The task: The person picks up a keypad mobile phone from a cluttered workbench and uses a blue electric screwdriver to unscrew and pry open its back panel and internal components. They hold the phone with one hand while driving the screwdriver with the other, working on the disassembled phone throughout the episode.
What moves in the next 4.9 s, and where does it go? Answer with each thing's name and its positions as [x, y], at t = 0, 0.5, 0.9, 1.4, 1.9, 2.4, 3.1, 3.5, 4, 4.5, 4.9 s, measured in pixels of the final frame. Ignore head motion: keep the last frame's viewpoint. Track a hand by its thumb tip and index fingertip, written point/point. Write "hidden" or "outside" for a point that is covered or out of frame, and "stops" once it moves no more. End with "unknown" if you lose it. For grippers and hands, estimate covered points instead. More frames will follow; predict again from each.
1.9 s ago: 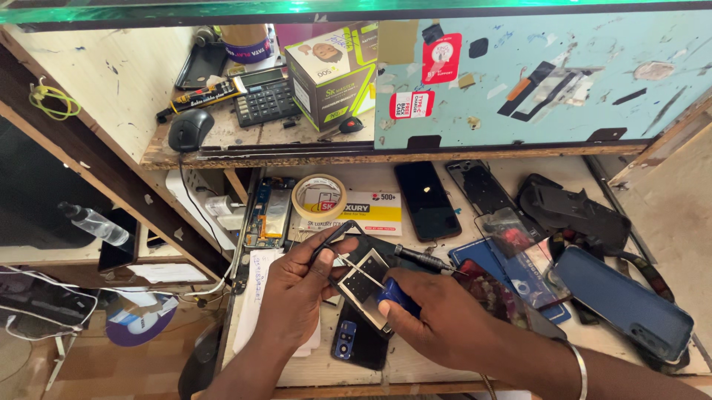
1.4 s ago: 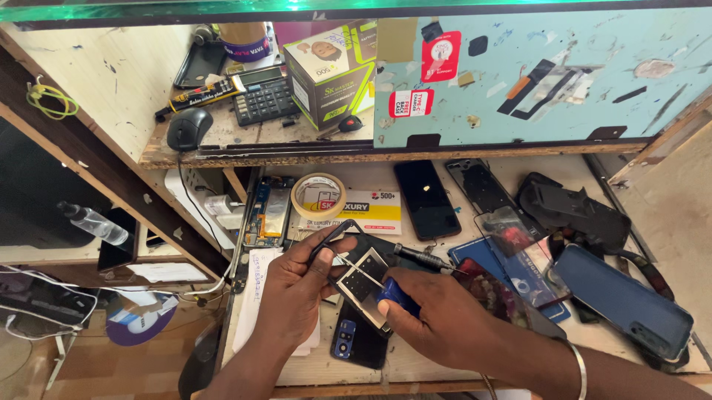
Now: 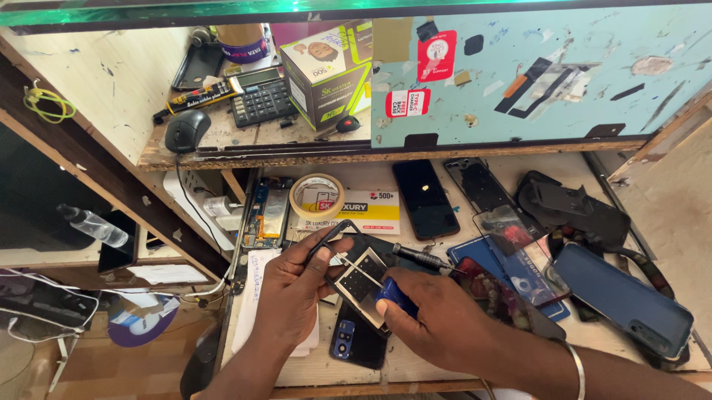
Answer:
right hand: [380, 307]/[386, 293] [382, 307]/[390, 299] [382, 304]/[392, 296] [381, 307]/[392, 300] [381, 300]/[391, 291] [382, 303]/[392, 290] [381, 310]/[393, 281] [384, 305]/[400, 282] stops

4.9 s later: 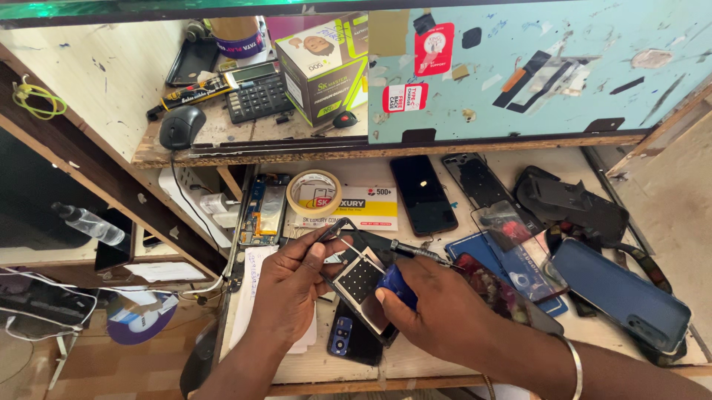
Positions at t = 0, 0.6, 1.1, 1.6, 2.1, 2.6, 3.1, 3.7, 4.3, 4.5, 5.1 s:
blue electric screwdriver: [392, 280] [392, 281] [392, 281] [391, 280] [391, 278] [390, 278] [391, 278] [391, 277] [392, 274] [404, 260] [393, 280]
right hand: [384, 297]/[400, 277] [381, 298]/[400, 279] [381, 297]/[399, 280] [382, 297]/[402, 287] [381, 293]/[394, 274] [380, 293]/[390, 272] [380, 296]/[393, 278] [383, 291]/[399, 283] [384, 290]/[396, 281] [389, 268]/[409, 274] [389, 300]/[391, 271]

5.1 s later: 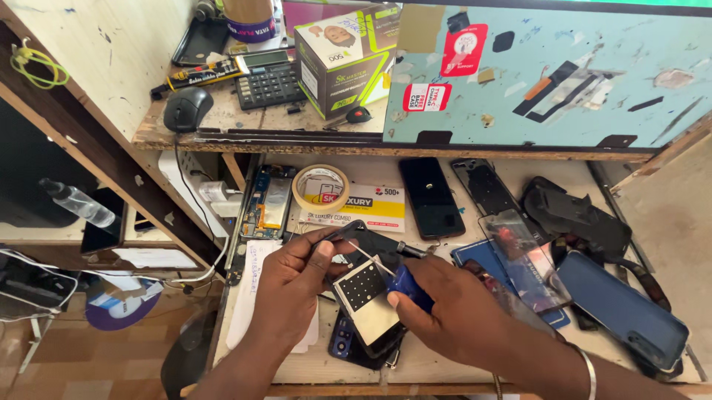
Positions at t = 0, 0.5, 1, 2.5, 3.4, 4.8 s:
black phone frame with perforated metal plate: [362, 288] [364, 285] [367, 289] [361, 280] [355, 275] [348, 272]
blue electric screwdriver: [402, 282] [405, 281] [415, 268] [408, 271] stops
left hand: [327, 246]/[342, 232] [324, 248]/[342, 231] [321, 251]/[339, 233] [344, 267]/[348, 249] [346, 266]/[345, 248] [335, 258]/[333, 242]
right hand: [397, 302]/[399, 273] [397, 301]/[406, 273] [407, 280]/[420, 266] [404, 288]/[401, 270] [404, 297]/[406, 275] [404, 295]/[406, 263]

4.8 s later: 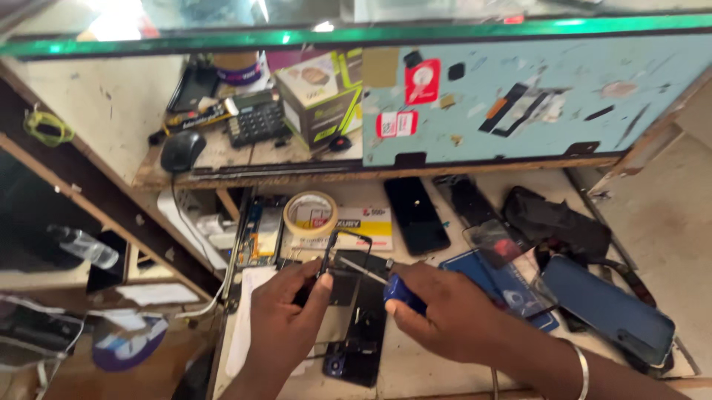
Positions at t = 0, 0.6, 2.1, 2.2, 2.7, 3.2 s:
left hand: [326, 279]/[324, 264] [329, 282]/[329, 265] [330, 284]/[334, 269] [329, 285]/[335, 270] stops

